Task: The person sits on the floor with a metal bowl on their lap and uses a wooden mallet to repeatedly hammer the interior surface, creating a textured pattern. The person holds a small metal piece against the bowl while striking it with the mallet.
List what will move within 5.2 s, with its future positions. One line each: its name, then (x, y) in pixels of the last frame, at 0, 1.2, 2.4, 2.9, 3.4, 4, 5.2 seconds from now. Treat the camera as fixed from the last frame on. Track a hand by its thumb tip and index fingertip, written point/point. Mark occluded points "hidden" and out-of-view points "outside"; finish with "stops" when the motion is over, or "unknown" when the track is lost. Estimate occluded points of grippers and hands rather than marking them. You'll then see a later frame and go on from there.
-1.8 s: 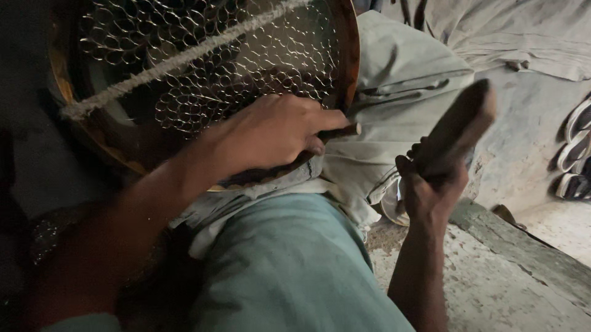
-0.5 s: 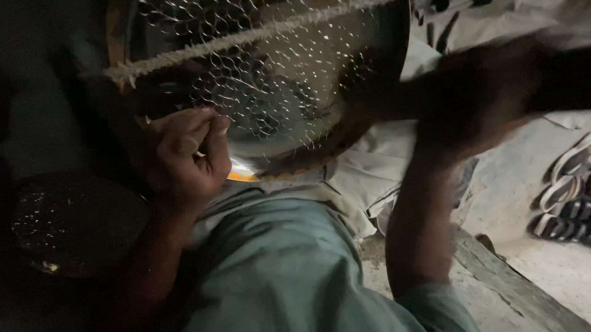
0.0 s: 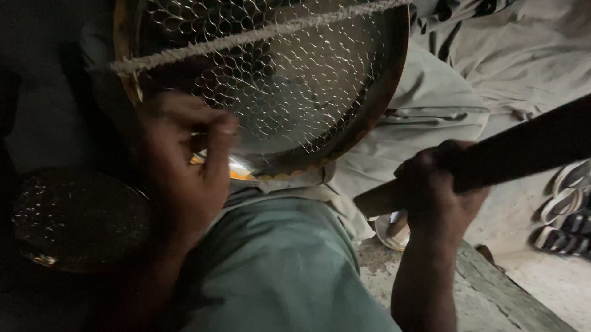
wooden mallet stick: (480, 164) (456, 147) (475, 122) (394, 31) (404, 59) (441, 133) (449, 162)
small metal punch: (196, 136) hidden (237, 127) (238, 126) (256, 124) (308, 112) (320, 121)
left hand: (229, 120)/(207, 116) (93, 110)/(60, 102) (268, 133)/(241, 122) (272, 132)/(233, 121) (282, 134)/(249, 108) (309, 138)/(312, 110) (316, 143)/(319, 112)
right hand: (427, 173)/(440, 163) (423, 154)/(440, 141) (430, 142)/(460, 120) (412, 63)/(394, 12) (393, 78)/(355, 14) (443, 138)/(441, 95) (417, 179)/(451, 159)

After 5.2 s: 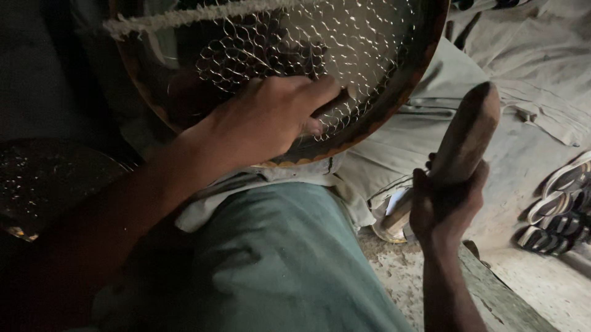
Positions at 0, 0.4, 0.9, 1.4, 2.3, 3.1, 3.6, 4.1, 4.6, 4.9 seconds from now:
wooden mallet stick: (454, 157) (440, 147) (448, 91) (414, 57) (427, 55) (483, 108) (413, 182) (442, 169) (453, 160) (464, 125)
small metal punch: (331, 103) (337, 118) (297, 93) (255, 99) (254, 116) (314, 98) (347, 136) (345, 109) (352, 115) (339, 98)
left hand: (324, 126)/(330, 93) (317, 121)/(341, 103) (294, 113)/(296, 77) (281, 115)/(256, 93) (285, 114)/(254, 107) (310, 123)/(314, 92) (329, 133)/(349, 125) (319, 111)/(351, 92) (335, 112)/(359, 98) (320, 110)/(334, 90)
right hand: (420, 173)/(457, 155) (415, 160)/(445, 141) (441, 109)/(434, 70) (439, 104)/(419, 25) (404, 57)/outside (472, 128)/(480, 82) (392, 188)/(417, 175) (408, 182)/(455, 164) (417, 159)/(453, 137) (427, 160)/(462, 123)

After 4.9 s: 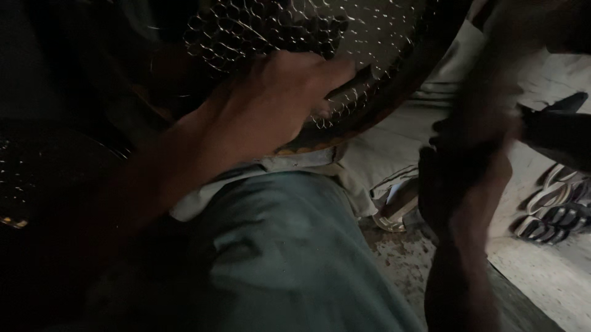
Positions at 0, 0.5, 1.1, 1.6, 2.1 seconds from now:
wooden mallet stick: (476, 115) (451, 133) (496, 50) (448, 16) (517, 97)
small metal punch: (347, 84) (334, 81) (242, 85) (253, 82) (320, 72)
left hand: (327, 97)/(343, 76) (312, 94)/(327, 64) (279, 91)/(252, 82) (285, 95)/(261, 83) (312, 77)/(325, 56)
right hand: (434, 150)/(474, 113) (458, 146)/(470, 113) (491, 70)/(530, 13) (458, 101)/(475, 9) (474, 109)/(509, 57)

